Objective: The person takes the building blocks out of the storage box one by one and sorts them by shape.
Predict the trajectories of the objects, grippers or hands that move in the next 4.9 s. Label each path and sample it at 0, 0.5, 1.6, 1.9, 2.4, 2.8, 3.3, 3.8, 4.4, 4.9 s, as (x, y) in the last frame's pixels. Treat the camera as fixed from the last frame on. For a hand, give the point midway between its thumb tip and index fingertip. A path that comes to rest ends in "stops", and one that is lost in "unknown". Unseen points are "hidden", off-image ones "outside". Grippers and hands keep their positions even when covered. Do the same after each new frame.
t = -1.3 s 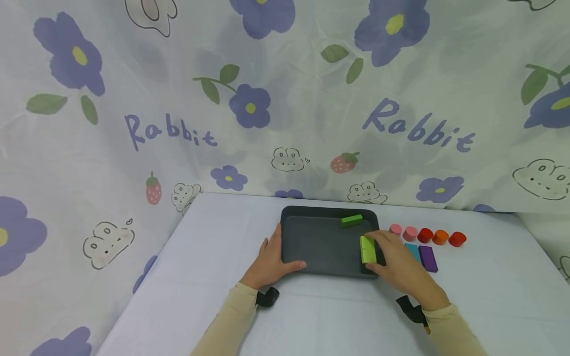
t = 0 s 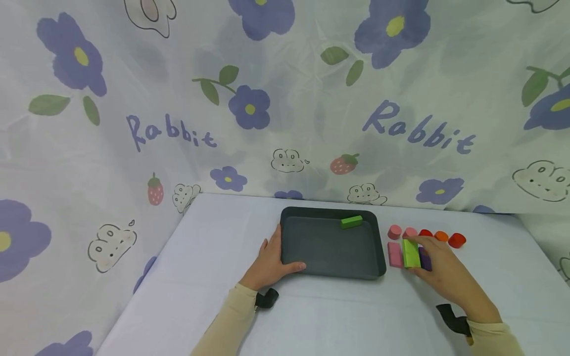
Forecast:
lime green rectangular block: (411, 254) (428, 254) (444, 259) stops
right hand: (402, 258) (420, 259) (437, 263) (437, 264) (438, 264) (433, 257) (409, 246) (376, 233) (358, 220) (347, 217)

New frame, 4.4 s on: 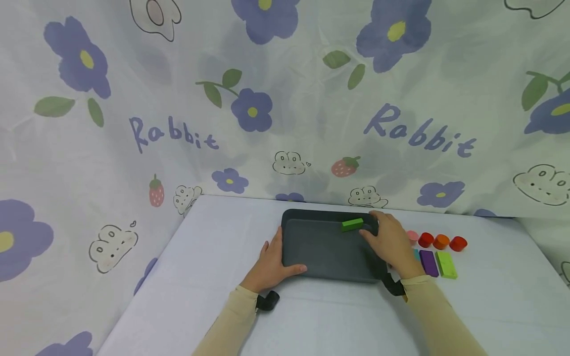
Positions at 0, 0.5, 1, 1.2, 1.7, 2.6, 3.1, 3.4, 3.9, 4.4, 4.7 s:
darker green rectangular block: (353, 224) (353, 224) (351, 223) (349, 223) (345, 224) (350, 232) (352, 238) (355, 240) (361, 233) (369, 233) (378, 235)
right hand: (359, 222) (348, 219) (344, 224) (341, 225) (338, 229) (344, 236) (348, 240) (352, 242) (352, 236) (360, 234) (369, 236)

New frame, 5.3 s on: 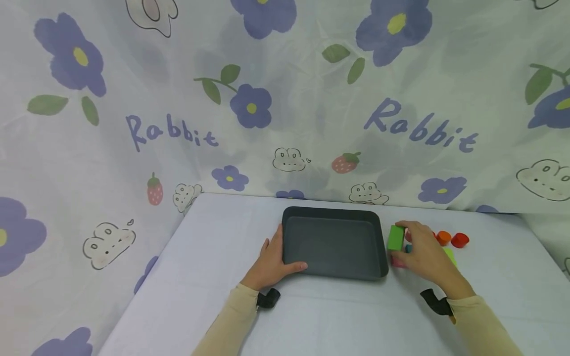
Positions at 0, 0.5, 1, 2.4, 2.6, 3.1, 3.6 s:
darker green rectangular block: (395, 238) (410, 248) (427, 253) (465, 261) stops
right hand: (387, 241) (401, 250) (418, 257) (458, 266) stops

